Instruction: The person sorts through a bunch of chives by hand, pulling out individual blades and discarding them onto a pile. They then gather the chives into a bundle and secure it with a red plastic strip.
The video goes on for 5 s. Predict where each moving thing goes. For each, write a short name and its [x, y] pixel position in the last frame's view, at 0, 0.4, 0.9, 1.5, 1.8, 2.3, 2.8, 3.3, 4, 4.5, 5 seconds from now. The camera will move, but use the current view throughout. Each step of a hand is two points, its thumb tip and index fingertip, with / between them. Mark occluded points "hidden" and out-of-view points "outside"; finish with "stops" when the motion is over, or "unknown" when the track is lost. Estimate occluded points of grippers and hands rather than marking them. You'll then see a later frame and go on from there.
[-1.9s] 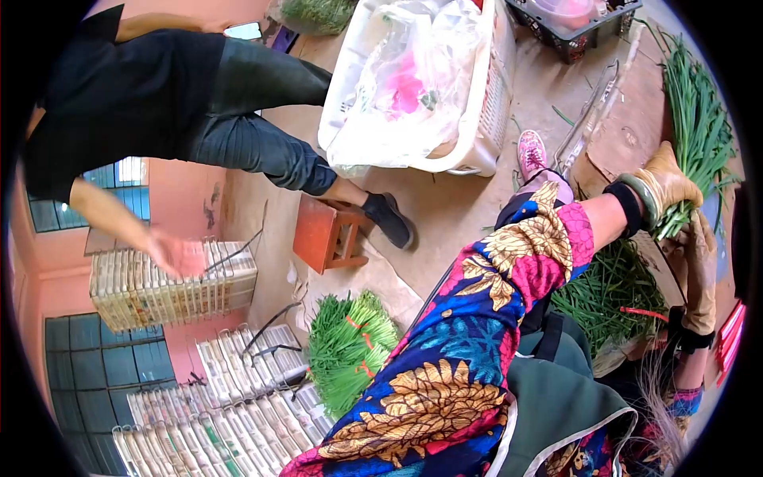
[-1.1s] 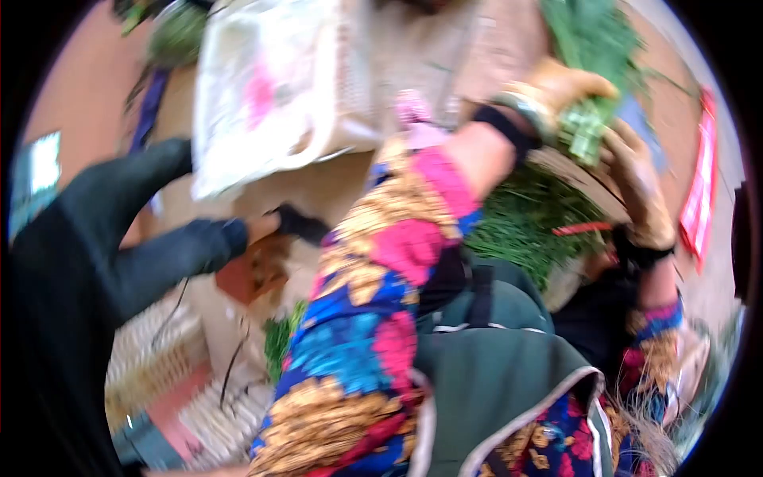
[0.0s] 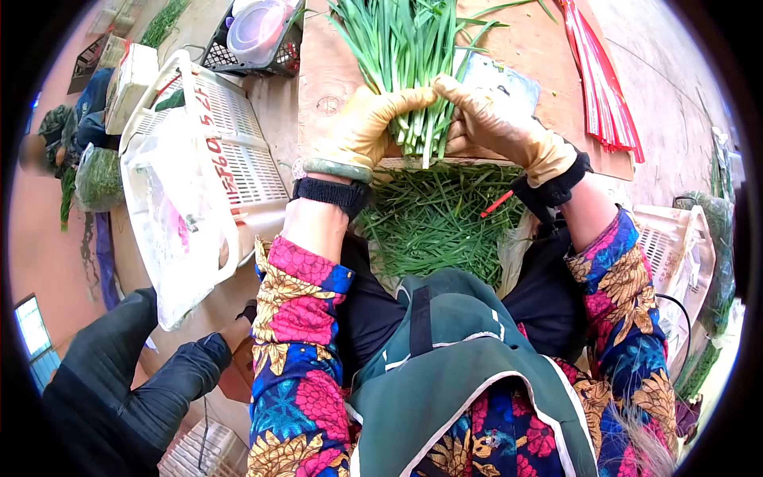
bunch of green chives: [408, 57] [427, 54] [414, 45] [399, 25] [396, 48] [395, 50] [393, 40] [398, 28] [400, 31] stops
left hand: [429, 95]/[430, 82] [452, 126]/[412, 65] [414, 47]/[425, 55] [450, 43]/outside [438, 119]/[417, 59] [430, 61]/[412, 44] [436, 97]/[380, 52] [433, 128]/[370, 51] [411, 122]/[353, 50] stops
right hand: [437, 78]/[421, 103] [415, 92]/[413, 113] [417, 88]/[405, 95] [413, 72]/[397, 39] [408, 109]/[401, 56] [390, 107]/[383, 83] [387, 90]/[399, 110] [391, 92]/[400, 134] [446, 74]/[459, 69] [475, 8]/[468, 4] outside

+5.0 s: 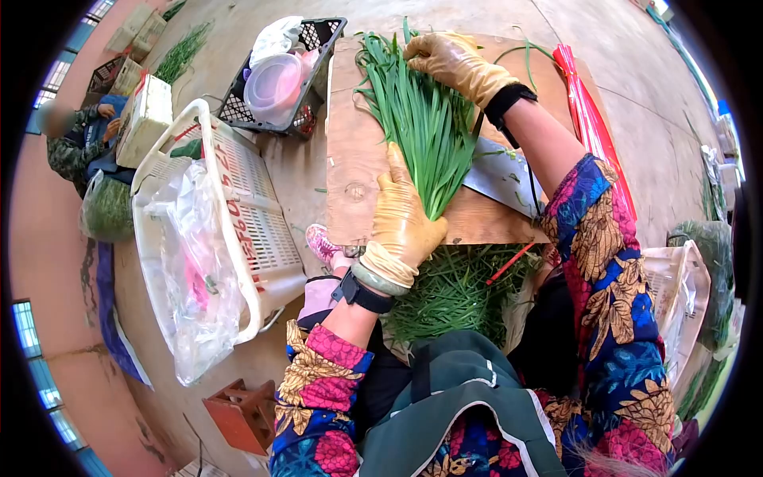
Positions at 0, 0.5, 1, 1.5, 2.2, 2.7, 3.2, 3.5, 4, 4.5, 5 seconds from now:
bunch of green chives: [423, 131] [425, 131] [427, 137] [420, 150] [431, 133] [432, 137] [419, 136] [437, 137] [418, 131] stops
thin chive stalk with a bud: hidden [418, 21] [425, 59] [432, 106] [522, 134] [672, 235] hidden hidden hidden hidden hidden
left hand: [432, 215]/[383, 145] [436, 219]/[380, 146] [439, 217]/[386, 146] [441, 217]/[384, 145] [443, 216]/[386, 144] [427, 213]/[408, 156] [407, 201]/[391, 155] [433, 212]/[411, 141] [442, 218]/[382, 142] [437, 216]/[387, 141] [434, 218]/[392, 145]
right hand: [409, 64]/[409, 54] [441, 24]/[440, 30] [435, 64]/[418, 70] [417, 127]/[405, 119] [503, 189]/[487, 188] [663, 245]/[657, 238] [661, 342]/[667, 343] [666, 267]/[665, 257] [473, 139]/[464, 125] [452, 73]/[448, 71] [456, 88]/[455, 80]

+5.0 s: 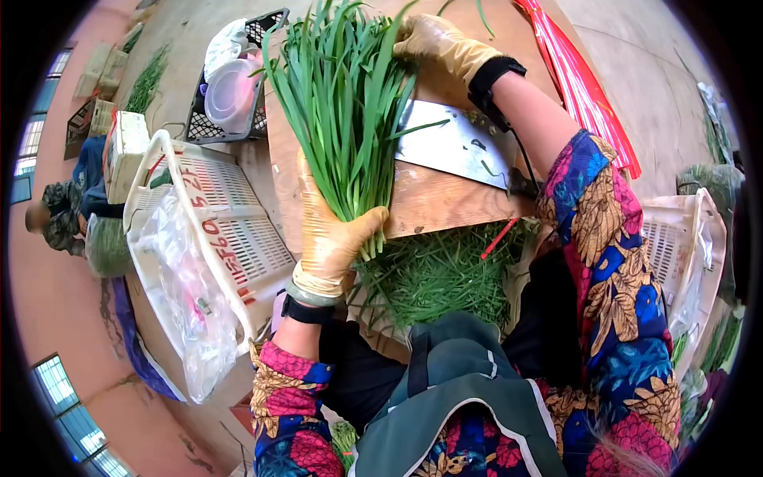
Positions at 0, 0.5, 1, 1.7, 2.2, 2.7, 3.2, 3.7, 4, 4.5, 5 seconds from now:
bunch of green chives: [343, 122] [343, 121] [339, 123] [341, 128] [347, 127] [341, 130] [344, 131] [343, 138] [344, 144] [349, 132] [346, 121]
long single chive stalk: hidden hidden hidden hidden hidden hidden hidden hidden hidden [493, 98] [472, 90]
left hand: [382, 213]/[318, 141] [380, 209]/[327, 149] [375, 208]/[331, 155] [379, 206]/[337, 152] [379, 206]/[339, 157] [378, 205]/[339, 155] [379, 205]/[341, 157] [378, 199]/[347, 156] [377, 199]/[338, 152] [379, 197]/[340, 151] [378, 189]/[288, 134]
right hand: [395, 53]/[395, 44] [409, 37]/[400, 35] [389, 52]/[386, 43] [406, 44]/[414, 50] outside/[435, 3] [407, 47]/[400, 52] [418, 74]/[398, 72] [399, 108]/[381, 116] [419, 89]/[394, 110] [528, 1]/[495, 8] [470, 33]/[426, 49]

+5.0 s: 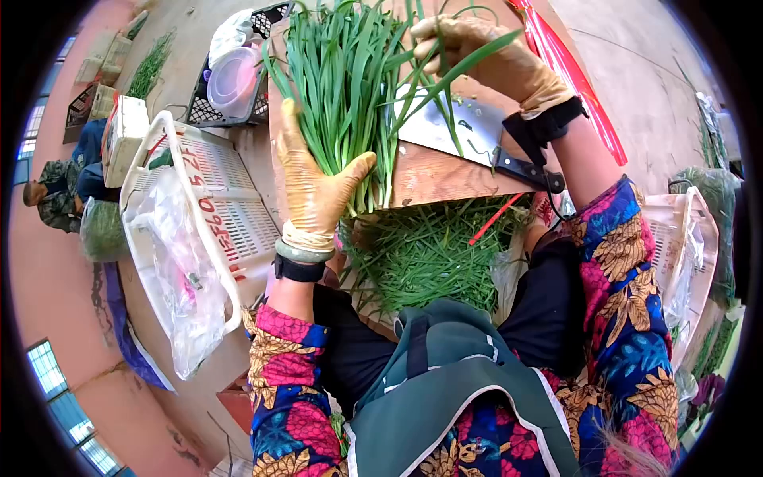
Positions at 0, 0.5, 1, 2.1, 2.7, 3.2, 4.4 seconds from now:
bunch of green chives: [343, 95] [337, 91] [349, 101] [356, 105] [357, 107] [349, 97] [355, 88]
long single chive stalk: [459, 69] [378, 74] [385, 76] [398, 95] [407, 104] [415, 71] [441, 74]
left hand: [370, 159]/[290, 104] [394, 150]/[371, 111] [376, 145]/[367, 136] [377, 149]/[363, 139] [363, 137]/[362, 142] [354, 128]/[360, 138] [371, 131]/[373, 135]
right hand: [458, 18]/[419, 33] [384, 28]/[358, 45] [407, 28]/[392, 42] [426, 46]/[436, 61] [459, 74]/[462, 86] [447, 95]/[439, 88] [442, 63]/[429, 70]

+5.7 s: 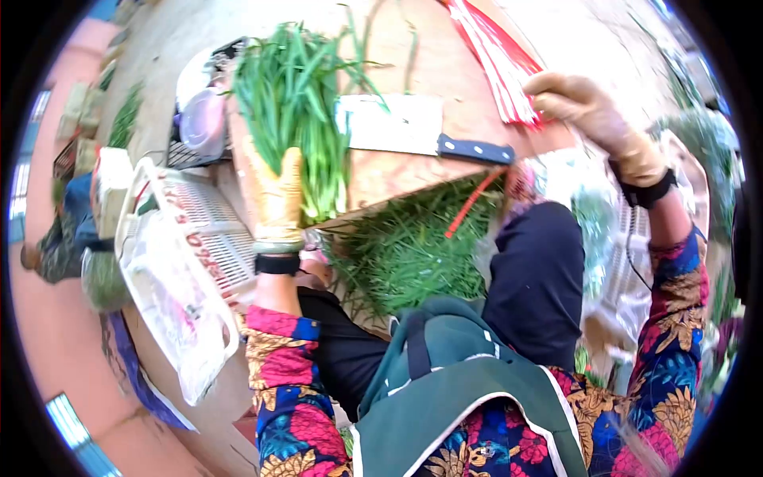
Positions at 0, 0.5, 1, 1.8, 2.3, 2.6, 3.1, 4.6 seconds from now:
left hand: [297, 149]/[251, 131] [292, 149]/[251, 134] [294, 151]/[255, 132] [299, 152]/[261, 130] [306, 154]/[263, 131] [308, 153]/[263, 131] [311, 143]/[262, 131] [321, 147]/[266, 128]
right hand: [540, 102]/[528, 95] [300, 77]/[299, 82] [272, 55]/[268, 52] [248, 66]/[256, 63] [267, 55]/[273, 56] [272, 57]/[276, 56] [318, 40]/[313, 36] outside

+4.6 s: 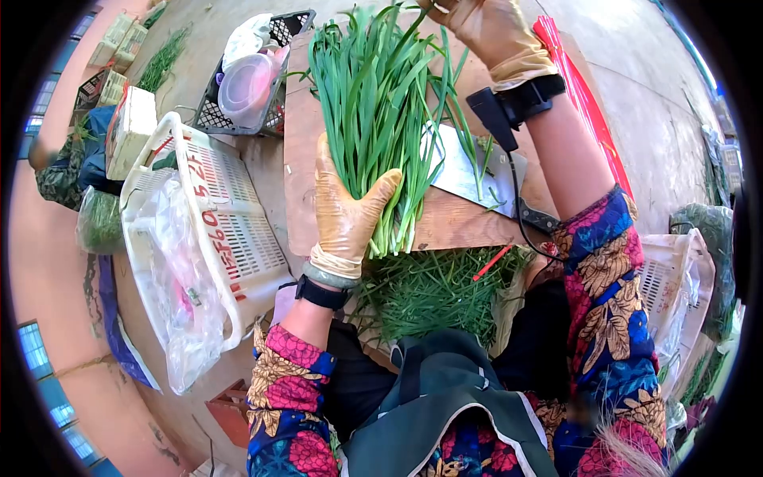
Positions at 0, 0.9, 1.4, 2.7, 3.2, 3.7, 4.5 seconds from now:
bunch of green chives: [376, 125] [379, 141] [377, 146] [368, 135] [374, 140] [378, 147] [385, 161]
thin chive stalk with a bud: hidden hidden hidden [449, 286] [435, 92] hidden hidden
left hand: [399, 176]/[336, 130] [400, 177]/[338, 135] [402, 179]/[340, 135] [400, 179]/[346, 137] [398, 177]/[344, 132] [396, 180]/[338, 133] [403, 180]/[356, 137]
right hand: outside [384, 65]/[382, 74] [384, 79]/[386, 98] [387, 199]/[374, 184] [437, 81]/[410, 94] [395, 67]/[385, 82] [385, 121]/[401, 147]

